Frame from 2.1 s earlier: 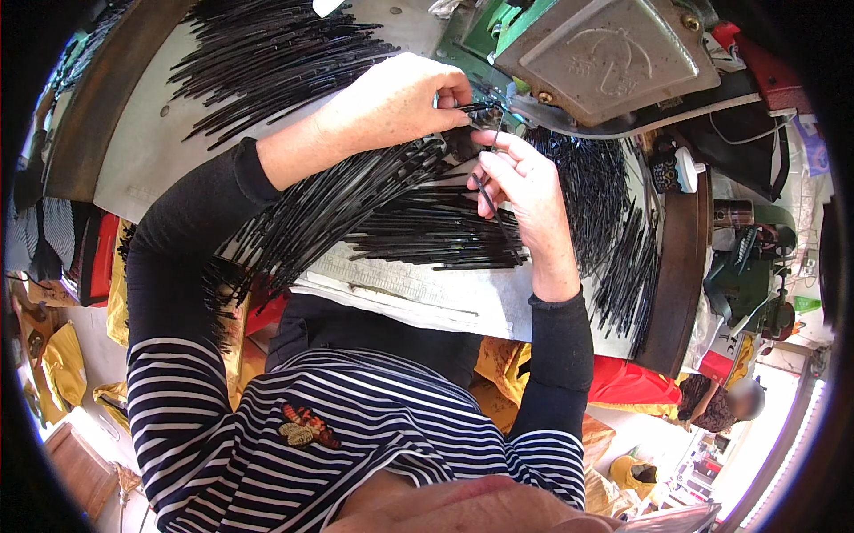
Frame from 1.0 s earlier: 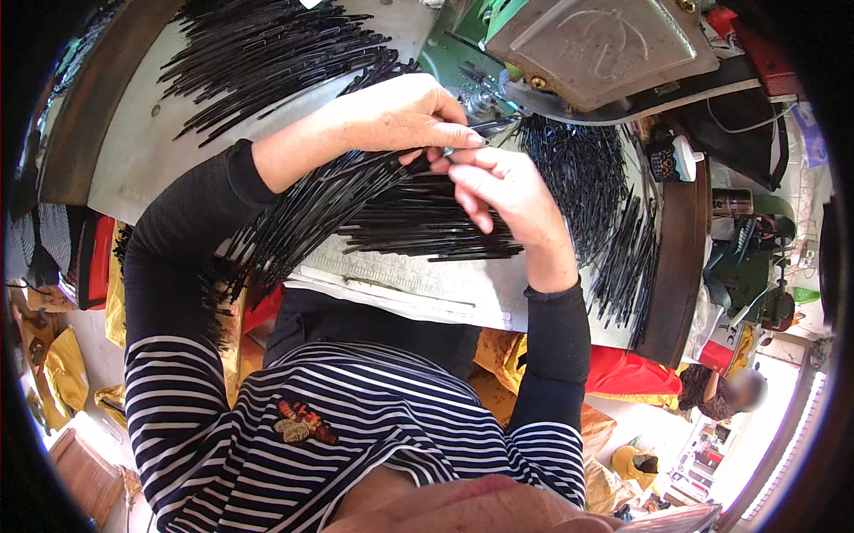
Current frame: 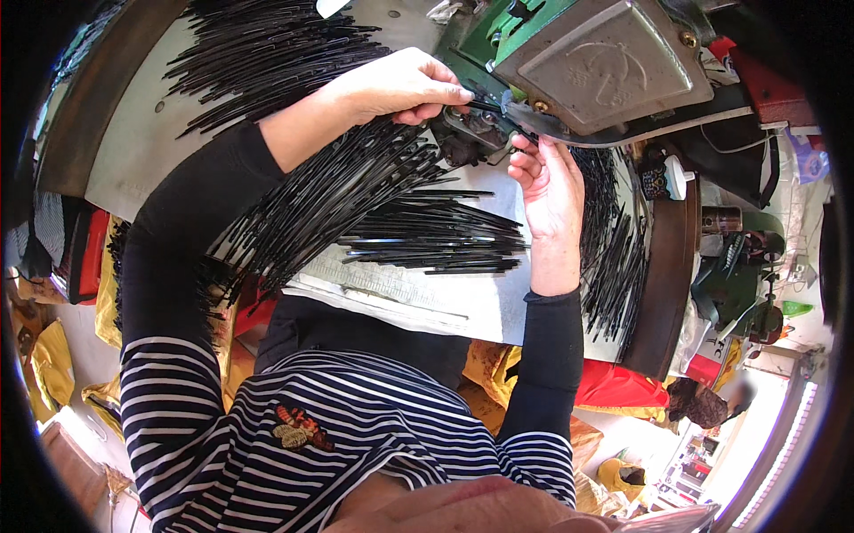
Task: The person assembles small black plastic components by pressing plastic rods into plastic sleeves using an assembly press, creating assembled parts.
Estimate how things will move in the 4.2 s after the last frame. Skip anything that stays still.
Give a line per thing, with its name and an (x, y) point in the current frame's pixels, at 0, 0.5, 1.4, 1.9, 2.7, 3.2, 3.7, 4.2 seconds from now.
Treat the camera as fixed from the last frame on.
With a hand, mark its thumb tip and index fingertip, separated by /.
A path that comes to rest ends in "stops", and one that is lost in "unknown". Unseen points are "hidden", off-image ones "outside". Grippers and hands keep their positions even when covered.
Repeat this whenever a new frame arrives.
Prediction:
black channel rod: (460, 101) (464, 103) (477, 132) (478, 167) (479, 211) (474, 210) stops
short black rod with wire: (523, 131) (526, 133) (510, 173) (498, 210) (477, 250) (472, 250) (467, 244) (463, 247)
left hand: (472, 98)/(459, 113) (475, 99)/(465, 116) (467, 119)/(449, 126) (430, 134)/(422, 118) (468, 111)/(475, 111) (476, 110)/(484, 109) (491, 109)/(497, 109) (489, 110)/(496, 106)
right hand: (549, 140)/(533, 130) (553, 138)/(536, 129) (528, 147)/(531, 136) (488, 178)/(480, 163) (475, 184)/(465, 165) (475, 181)/(465, 162) (483, 172)/(472, 152) (478, 170)/(467, 151)

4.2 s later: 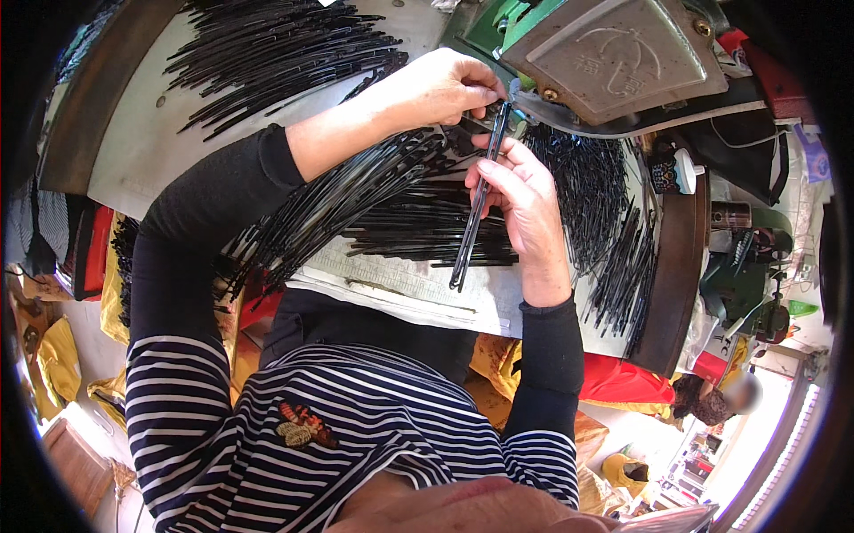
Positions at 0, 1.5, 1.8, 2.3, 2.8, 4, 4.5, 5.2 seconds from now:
black channel rod: (480, 196) (492, 203) (485, 200) (459, 199) (454, 190) (476, 210) (483, 209) (476, 201)
short black rod with wire: (470, 240) (490, 249) (484, 248) (453, 216) (446, 220) (469, 237) (478, 237) (469, 230)
long thin black rib: (398, 157) (399, 155) (394, 155) hidden hidden (418, 173) stops
left hand: (495, 100)/(502, 96) (500, 99)/(502, 98) (496, 97)/(497, 95) (458, 81)/(439, 97) (458, 82)/(437, 99) (493, 116)/(477, 135) (498, 111)/(481, 128) (494, 108)/(479, 124)
right hand: (485, 162)/(474, 142) (498, 157)/(480, 145) (493, 156)/(477, 143) (467, 151)/(460, 147) (459, 144)/(457, 145) (485, 144)/(478, 149) (491, 138)/(485, 143) (489, 128)/(479, 138)

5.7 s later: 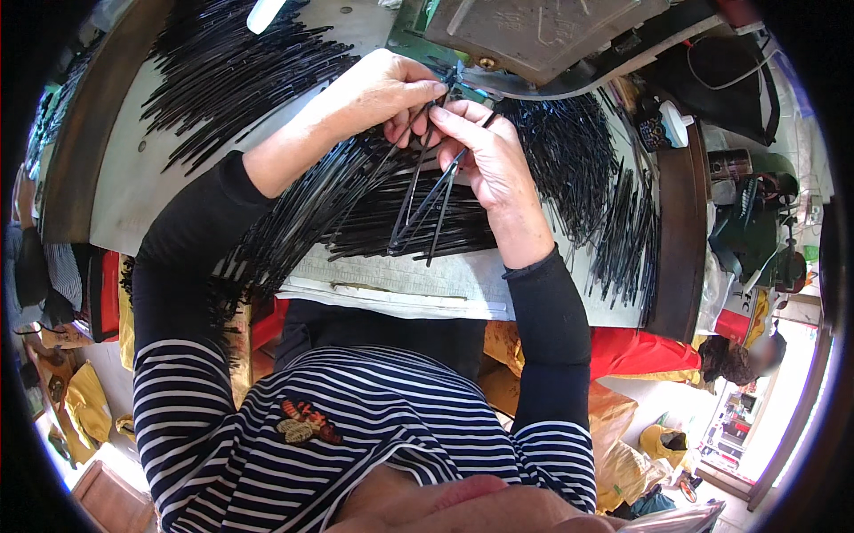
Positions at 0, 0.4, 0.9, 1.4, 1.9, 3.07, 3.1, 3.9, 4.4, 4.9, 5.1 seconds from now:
black channel rod: (443, 181) (440, 181) (443, 185) (486, 188) (644, 252) hidden hidden hidden hidden hidden hidden
short black rod with wire: (442, 216) (438, 216) (440, 221) (495, 221) (641, 265) hidden hidden hidden hidden hidden hidden
long thin black rib: (376, 171) (375, 173) (372, 175) (416, 207) (626, 143) hidden hidden hidden hidden hidden hidden
thin black hooked wire: hidden hidden hidden hidden hidden (557, 135) (555, 135) (506, 107) (493, 112) stops
short black rod: hidden hidden hidden hidden hidden (435, 149) (438, 149) (404, 153) (409, 136) stops
left hand: (444, 89)/(438, 107) (445, 88)/(440, 103) (446, 90)/(438, 107) (452, 98)/(441, 117) (443, 152)/(440, 142) (429, 153)/(437, 142) (428, 152)/(437, 140) (416, 149)/(418, 146) (421, 131)/(428, 124) (415, 125)/(429, 114) (418, 128)/(432, 118)
right hand: (442, 111)/(434, 124) (441, 110)/(434, 123) (442, 111)/(435, 123) (464, 122)/(458, 128) (644, 209)/(634, 202) (562, 154)/(560, 151) (559, 149)/(559, 146) (507, 123)/(513, 121) (494, 127)/(501, 123) stops

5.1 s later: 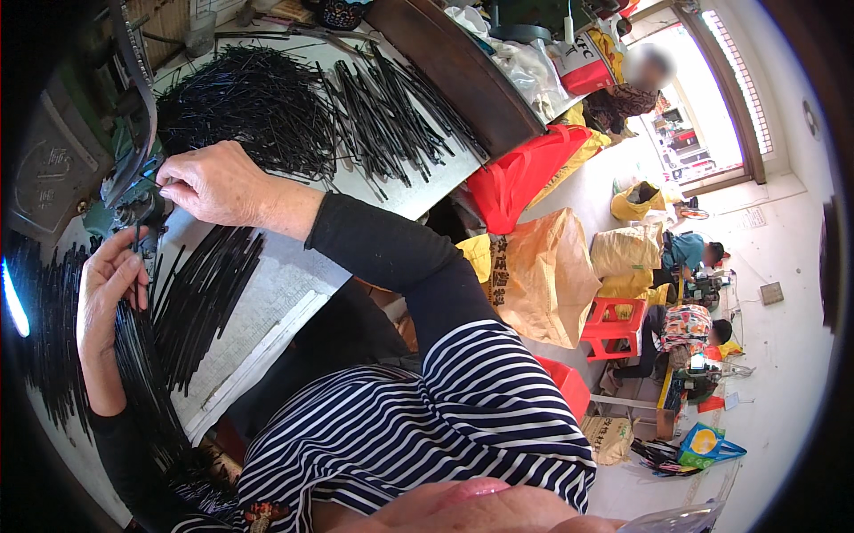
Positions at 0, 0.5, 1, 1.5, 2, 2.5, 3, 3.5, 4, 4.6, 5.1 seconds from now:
thin black hooked wire: (155, 184) (173, 199) (157, 223) (143, 233) (142, 223) (149, 222) (148, 210) (145, 212) (143, 215) (136, 184) (136, 181)
short black rod: (137, 264) (139, 248) (137, 254) (126, 258) (117, 261) (122, 245) (121, 242) (114, 240) (114, 241) (117, 243) (125, 238)
left hand: (134, 255)/(143, 230) (139, 241)/(150, 214) (130, 234)/(140, 211) (124, 253)/(132, 235) (117, 232)/(131, 239) (123, 236)/(139, 231) (121, 224)/(137, 221) (113, 222)/(129, 218) (113, 225)/(130, 225) (105, 242)/(122, 243) (122, 241)/(135, 238)
right hand: (168, 194)/(170, 184) (175, 193)/(170, 192) (159, 223)/(159, 226) (148, 242)/(150, 248) (150, 226)/(149, 230) (155, 221)/(151, 223) (152, 212)/(148, 214) unknown

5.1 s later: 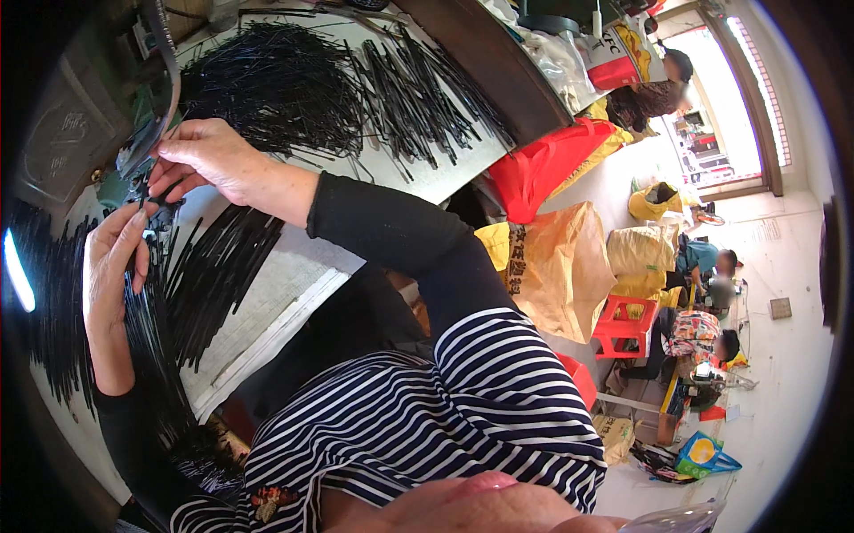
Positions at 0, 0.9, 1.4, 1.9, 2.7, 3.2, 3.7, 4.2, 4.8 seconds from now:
thin black hooked wire: (157, 149) (164, 158) (173, 155) (161, 161) (162, 185) (158, 182) (158, 191) (161, 185) (163, 195)
short black rod: (143, 207) (227, 179) (233, 176) (213, 204) (222, 227) stops
black channel rod: hidden hidden hidden (69, 288) (124, 249) (130, 258) (136, 252) (139, 244) (136, 255)
left hand: (140, 210)/(154, 208) (98, 258)/(106, 253) (91, 267)/(86, 262) (75, 270)/(70, 273) (116, 196)/(124, 184) (124, 196)/(131, 172) (131, 193)/(139, 170) (139, 185)/(146, 165) (135, 187)/(151, 194)
right hand: (165, 141)/(159, 156) (178, 144)/(165, 155) (184, 143)/(173, 151) (168, 163)/(159, 174) (169, 199)/(162, 207) (166, 199)/(161, 205) (162, 204)/(158, 213) (168, 200)/(163, 208) (166, 204)/(164, 219)

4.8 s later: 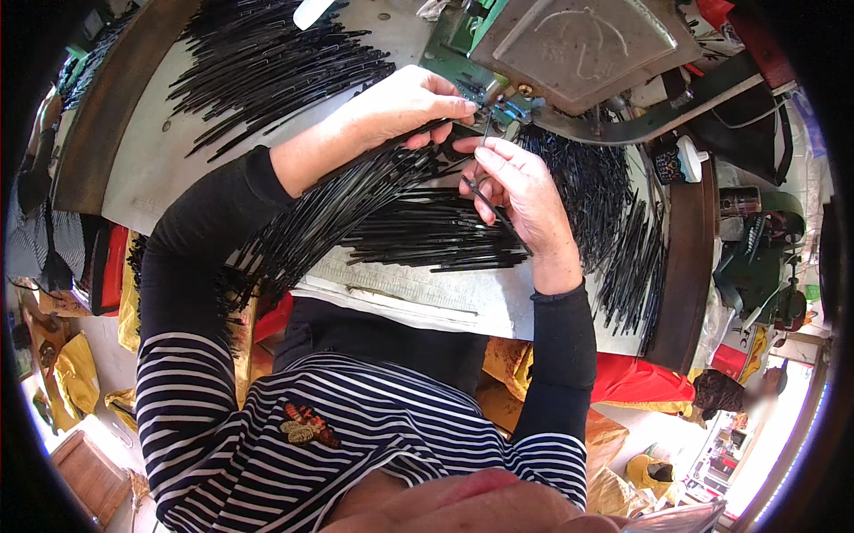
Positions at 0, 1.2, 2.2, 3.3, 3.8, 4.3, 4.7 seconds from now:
thin black hooked wire: (484, 140) (495, 139) (506, 113) (497, 159) (499, 171) (496, 187) (483, 190)
short black rod: (498, 216) (504, 149) (522, 124) (514, 174) (526, 233) (520, 249) (497, 257)
black channel rod: (407, 136) (438, 137) (453, 94) (482, 153) (502, 179) (500, 195) (485, 203)
long thin black rib: hidden hidden hidden hidden hidden (353, 204) (370, 179)
left hand: (477, 108)/(467, 121) (475, 136)/(454, 150) (467, 88)/(453, 102) (474, 140)/(452, 144) (424, 152)/(413, 140) (408, 159)/(404, 149) (461, 114)/(461, 113)
right hand: (484, 150)/(459, 150) (520, 135)/(498, 125) (544, 123)/(527, 116) (485, 167)/(487, 149) (500, 183)/(486, 169) (492, 184)/(478, 170) (481, 190)/(469, 168)

